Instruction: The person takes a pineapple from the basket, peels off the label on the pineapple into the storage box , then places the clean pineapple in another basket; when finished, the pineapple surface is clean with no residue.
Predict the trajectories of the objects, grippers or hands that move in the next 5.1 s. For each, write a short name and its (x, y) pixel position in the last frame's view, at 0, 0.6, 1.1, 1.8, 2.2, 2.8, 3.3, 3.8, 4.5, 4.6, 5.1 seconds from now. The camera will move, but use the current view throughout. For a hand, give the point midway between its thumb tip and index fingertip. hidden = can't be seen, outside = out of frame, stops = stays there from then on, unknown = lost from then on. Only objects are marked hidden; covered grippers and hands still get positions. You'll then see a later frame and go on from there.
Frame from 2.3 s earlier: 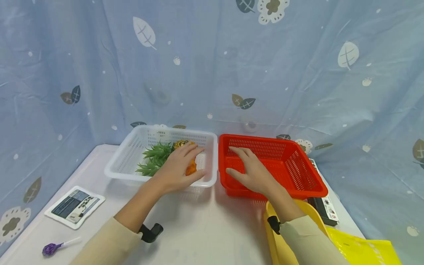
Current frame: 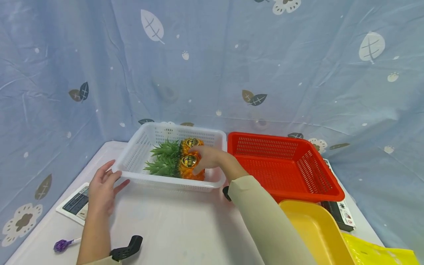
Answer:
toy pineapple with green leaves: (184, 168) (183, 168) (183, 168) (179, 164) (181, 158) (189, 164) (207, 182) (217, 210) (223, 227) (224, 228) (221, 233)
round black and gold label: (189, 160) (189, 160) (187, 162) (187, 155) (187, 149) (196, 154) (206, 163) (214, 184) (221, 208) (221, 209) (219, 215)
right hand: (190, 163) (192, 166) (194, 167) (194, 160) (195, 156) (204, 160) (215, 170) (223, 193) (231, 217) (231, 218) (229, 223)

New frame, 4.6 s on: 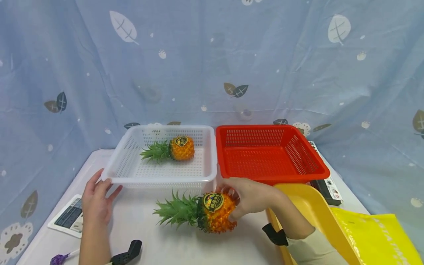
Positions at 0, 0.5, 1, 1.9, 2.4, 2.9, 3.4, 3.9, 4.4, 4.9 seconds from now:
toy pineapple with green leaves: (206, 212) (206, 217) (206, 219) (207, 219) (210, 220) stops
round black and gold label: (213, 202) (212, 208) (212, 210) (213, 210) (213, 211) (211, 210) (209, 208) (209, 209) (212, 210) (213, 210)
left hand: (104, 173) (105, 173) (105, 172) (156, 175) (209, 215) (209, 220) stops
right hand: (224, 209) (223, 214) (224, 216) (224, 216) (223, 216) (218, 214) (212, 209) (213, 205) (216, 208) (217, 202)

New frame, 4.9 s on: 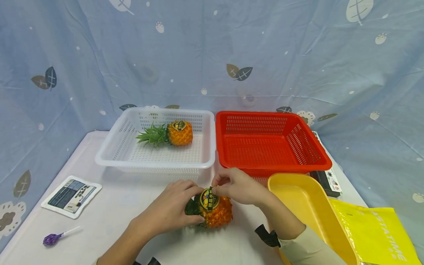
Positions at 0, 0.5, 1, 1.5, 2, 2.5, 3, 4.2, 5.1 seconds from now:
round black and gold label: (209, 199) (221, 185) (253, 182) (281, 194) (282, 198) (280, 202) (279, 203) (282, 206) (282, 206)
right hand: (214, 192) (225, 181) (257, 178) (285, 189) (286, 194) (283, 197) (283, 197) (224, 193) (216, 207)

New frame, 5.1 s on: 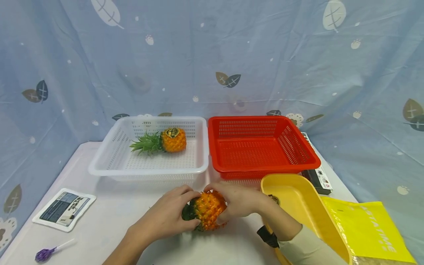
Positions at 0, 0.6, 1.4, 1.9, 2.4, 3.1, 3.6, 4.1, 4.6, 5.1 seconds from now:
toy pineapple with green leaves: (201, 211) (201, 210) (214, 193) (232, 161) (244, 139) (248, 135) (251, 134) (249, 135) (248, 137) (248, 139)
left hand: (201, 210) (201, 210) (160, 170) (108, 158) (88, 163) (92, 168) stops
right hand: (211, 210) (213, 207) (232, 187) (252, 155) (259, 135) (264, 132) (266, 130) (262, 132) stops

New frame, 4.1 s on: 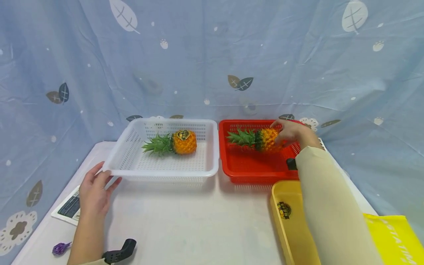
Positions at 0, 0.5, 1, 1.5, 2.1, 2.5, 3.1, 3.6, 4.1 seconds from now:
right hand: (274, 136) (275, 138) (273, 137) (273, 130) (255, 119) (238, 117) (214, 113) (196, 116) (190, 127)

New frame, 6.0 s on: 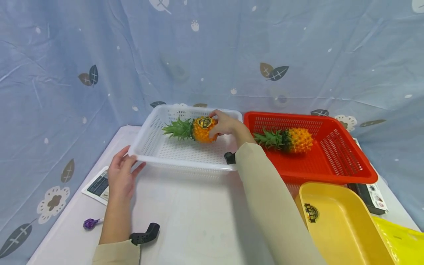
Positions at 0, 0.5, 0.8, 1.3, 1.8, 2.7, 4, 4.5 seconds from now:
toy pineapple with green leaves: (195, 130) (196, 121) (196, 122) (204, 125) (214, 135) (233, 178) (231, 211) (231, 211)
left hand: (131, 149) (131, 150) (130, 150) (131, 151) (131, 150) (131, 151) (132, 151) (118, 144)
right hand: (209, 127) (212, 119) (213, 120) (224, 123) (235, 133) (258, 180) (252, 211) (252, 212)

